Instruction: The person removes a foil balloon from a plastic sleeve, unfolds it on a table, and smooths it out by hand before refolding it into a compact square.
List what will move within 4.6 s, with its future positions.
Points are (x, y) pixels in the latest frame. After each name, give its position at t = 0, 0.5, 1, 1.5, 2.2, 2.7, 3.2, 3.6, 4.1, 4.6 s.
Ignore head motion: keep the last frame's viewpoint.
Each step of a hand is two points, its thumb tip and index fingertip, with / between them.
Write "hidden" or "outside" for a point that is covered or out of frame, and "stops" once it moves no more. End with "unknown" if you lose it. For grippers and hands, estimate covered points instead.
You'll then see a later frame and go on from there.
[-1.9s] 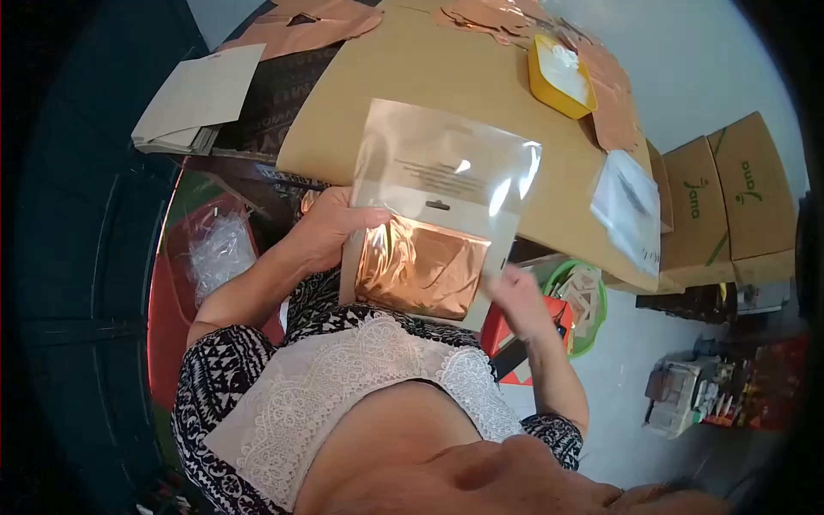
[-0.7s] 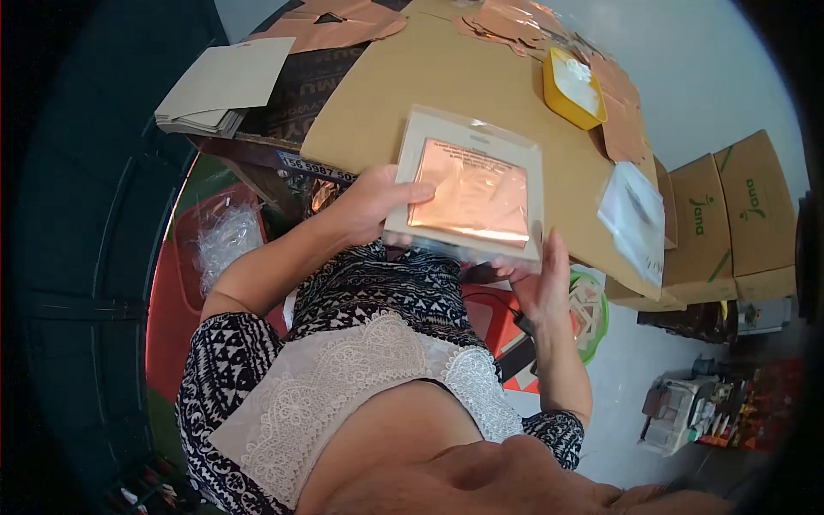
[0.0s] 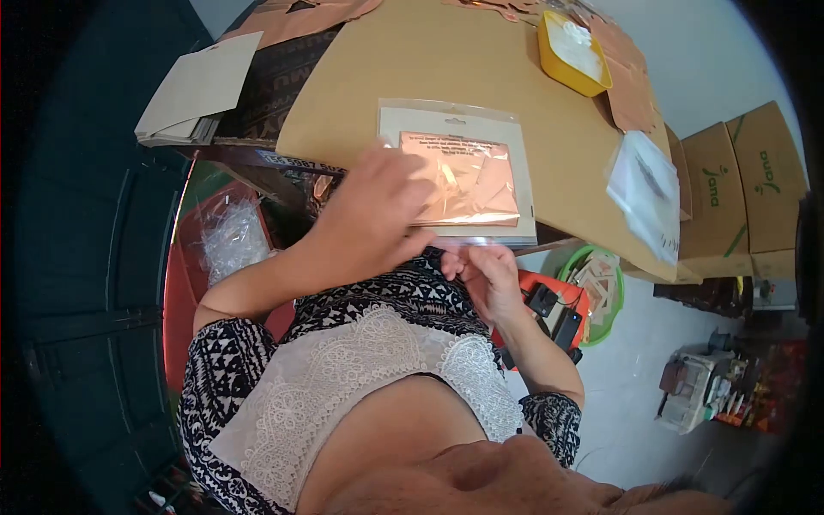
clear plastic sleeve with copper foil balloon and backing card: (457, 174) (452, 171) (453, 173) (458, 182) (486, 180) (489, 180) (474, 184) (478, 181) (473, 174) (445, 129)
left hand: (427, 228)/(426, 196) (452, 245)/(474, 199) (448, 236)/(475, 196) (466, 252)/(479, 198) (445, 100)/(442, 112) (454, 104)/(446, 115) (428, 105)/(418, 109) (406, 121)/(399, 133) (418, 120)/(407, 127) (419, 65)/(420, 38)
right hand: (474, 249)/(450, 251) (461, 243)/(445, 258) (456, 243)/(437, 254) (482, 249)/(459, 253) (515, 227)/(502, 237) (522, 245)/(509, 247) (513, 255)/(498, 265) (516, 252)/(503, 260) (517, 244)/(499, 245) (476, 249)/(469, 239)

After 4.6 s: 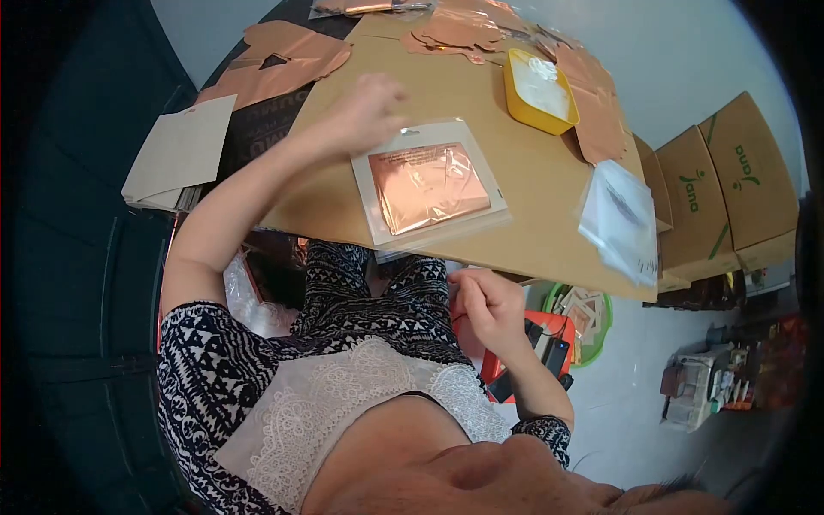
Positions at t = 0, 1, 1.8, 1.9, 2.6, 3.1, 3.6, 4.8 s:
clear plastic sleeve with copper foil balloon and backing card: (427, 182) (412, 182) (420, 181) (426, 183) (432, 181) (422, 184) (418, 197) (413, 188)
left hand: (401, 125)/(401, 98) (414, 231)/(430, 189) (409, 209)/(419, 164) (386, 185)/(395, 150) (412, 181)/(425, 150) (442, 212)/(445, 159) (437, 141)/(445, 131) (446, 217)/(464, 162)
right hand: (459, 285)/(453, 277) (445, 281)/(437, 256) (459, 278)/(454, 245) (467, 266)/(472, 224) (513, 214)/(520, 184) (554, 132)/(553, 131) (539, 98)/(544, 100) (567, 115)/(567, 113)

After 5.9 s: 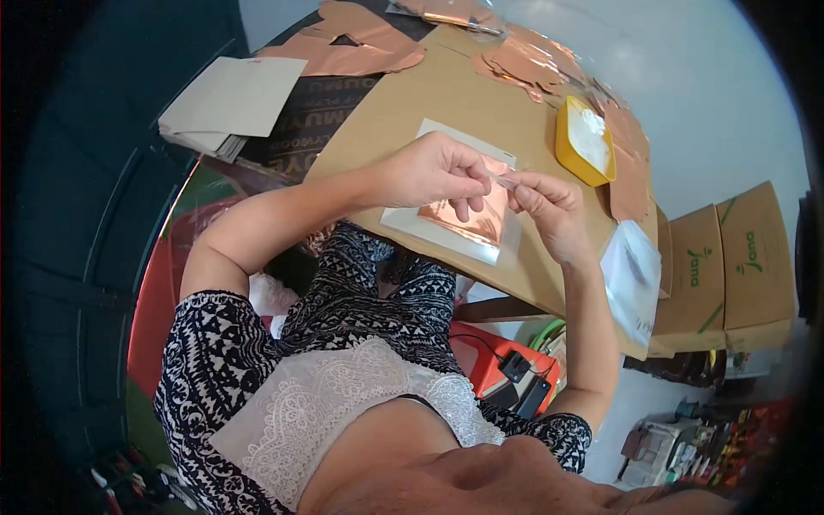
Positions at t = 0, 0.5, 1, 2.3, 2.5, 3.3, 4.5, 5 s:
thin white plastic straw: (501, 178) (558, 155) (563, 156) (520, 257) (508, 259) (484, 243) (475, 251) (472, 248)
thin clear plastic wrapper strip: (493, 176) (246, 203) (178, 203) hidden hidden hidden hidden hidden
left hand: (478, 193)/(486, 196) (218, 201)/(224, 200) (196, 216)/(204, 219) (448, 238)/(500, 186) (444, 240)/(501, 185) (461, 216)/(500, 187) (462, 223)/(496, 191) (461, 227)/(495, 192)
right hand: (517, 192)/(503, 175) (565, 174)/(558, 168) (564, 174)/(557, 177) (541, 276)/(544, 276) (530, 275)/(537, 279) (507, 254)/(516, 256) (501, 262)/(511, 263) (501, 260)/(504, 256)

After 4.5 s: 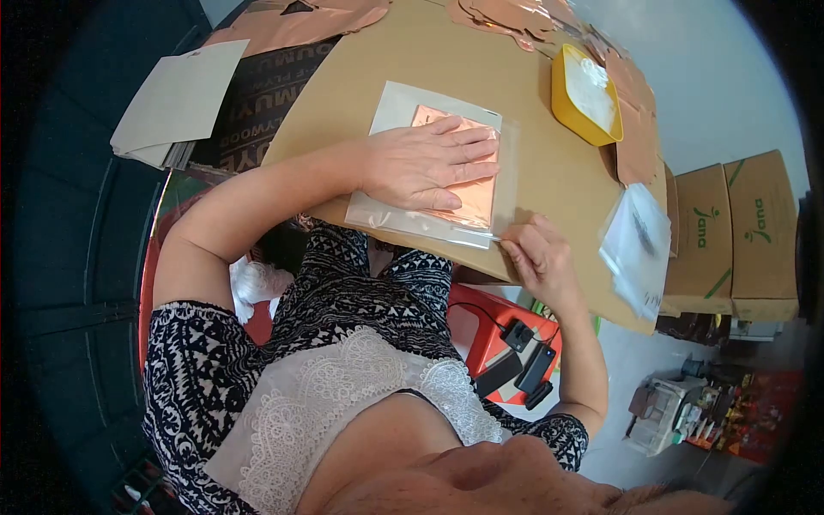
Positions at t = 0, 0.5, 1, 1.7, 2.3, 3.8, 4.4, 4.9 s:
thin white plastic straw: (472, 233) (469, 229) (469, 227) (467, 231) (467, 230) (472, 232) (518, 265) (437, 288)
left hand: (456, 203)/(493, 163) (455, 207)/(491, 165) (456, 224)/(492, 165) (434, 236)/(496, 165) (439, 236)/(492, 167) unknown
right hand: (503, 244)/(515, 245) (503, 242)/(505, 237) (500, 241)/(504, 237) (497, 241)/(509, 245) (495, 244)/(501, 242) (495, 248)/(505, 248) (549, 281)/(554, 277) (471, 282)/(478, 275)

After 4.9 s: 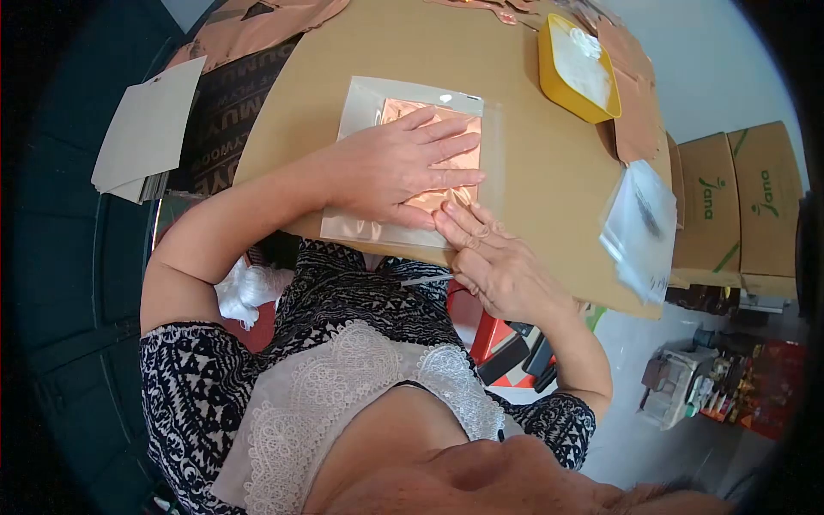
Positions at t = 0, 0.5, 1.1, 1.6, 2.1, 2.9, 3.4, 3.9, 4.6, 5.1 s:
clear plastic sleeve with copper foil balloon and backing card: (412, 161) (408, 164) (414, 168) (414, 167) (417, 167) (418, 181) (426, 218) (416, 235) (404, 213) (396, 244)
thin white plastic straw: (427, 279) (511, 221) (509, 137) (498, 128) (468, 111) hidden hidden hidden hidden hidden
left hand: (438, 221)/(477, 176) (425, 225)/(476, 178) (434, 230)/(485, 182) (435, 231)/(486, 182) (437, 232)/(488, 182) (445, 229)/(482, 175) (466, 272)/(495, 212) (424, 141)/(430, 130) (383, 109)/(382, 111) (458, 205)/(483, 193)
right hand: (461, 271)/(468, 263) (532, 245)/(534, 244) (533, 155)/(540, 161) (521, 138)/(524, 136) (500, 117)/(495, 99) (470, 286)/(444, 291) (501, 244)/(480, 235) (503, 239)/(485, 238) (504, 186)/(485, 177) (466, 180)/(451, 175)

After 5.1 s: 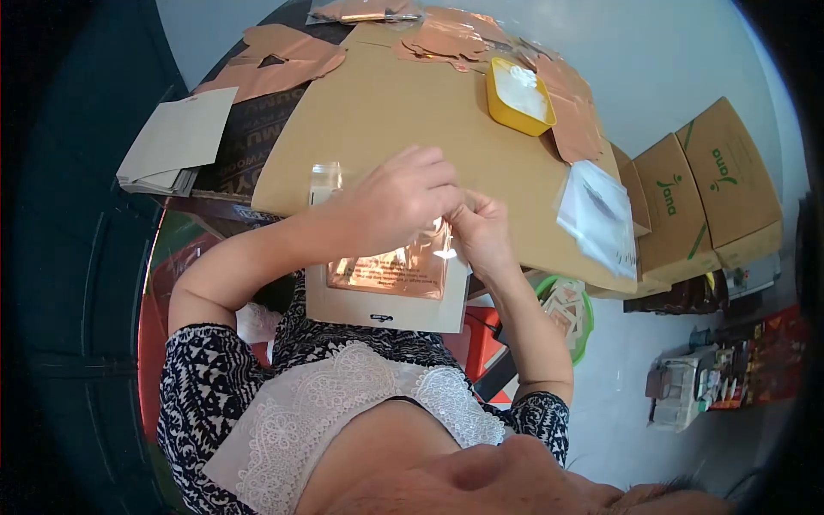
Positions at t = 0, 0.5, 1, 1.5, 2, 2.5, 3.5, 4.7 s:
clear plastic sleeve with copper foil balloon and backing card: (389, 254) (388, 254) (416, 241) (413, 247) (423, 272) (421, 272) (395, 269) (399, 281)
left hand: (438, 210)/(455, 196) (426, 160)/(423, 122) (390, 178)/(401, 177) (389, 190)/(395, 190) (440, 231)/(459, 211) (443, 232)/(460, 212) (364, 202)/(374, 187) (357, 219)/(358, 204)
right hand: (441, 198)/(429, 196) (447, 209)/(436, 199) (499, 218)/(490, 208) (521, 213)/(499, 212) (455, 203)/(453, 186) (461, 206)/(466, 198) (487, 243)/(463, 214) (471, 256)/(473, 259)

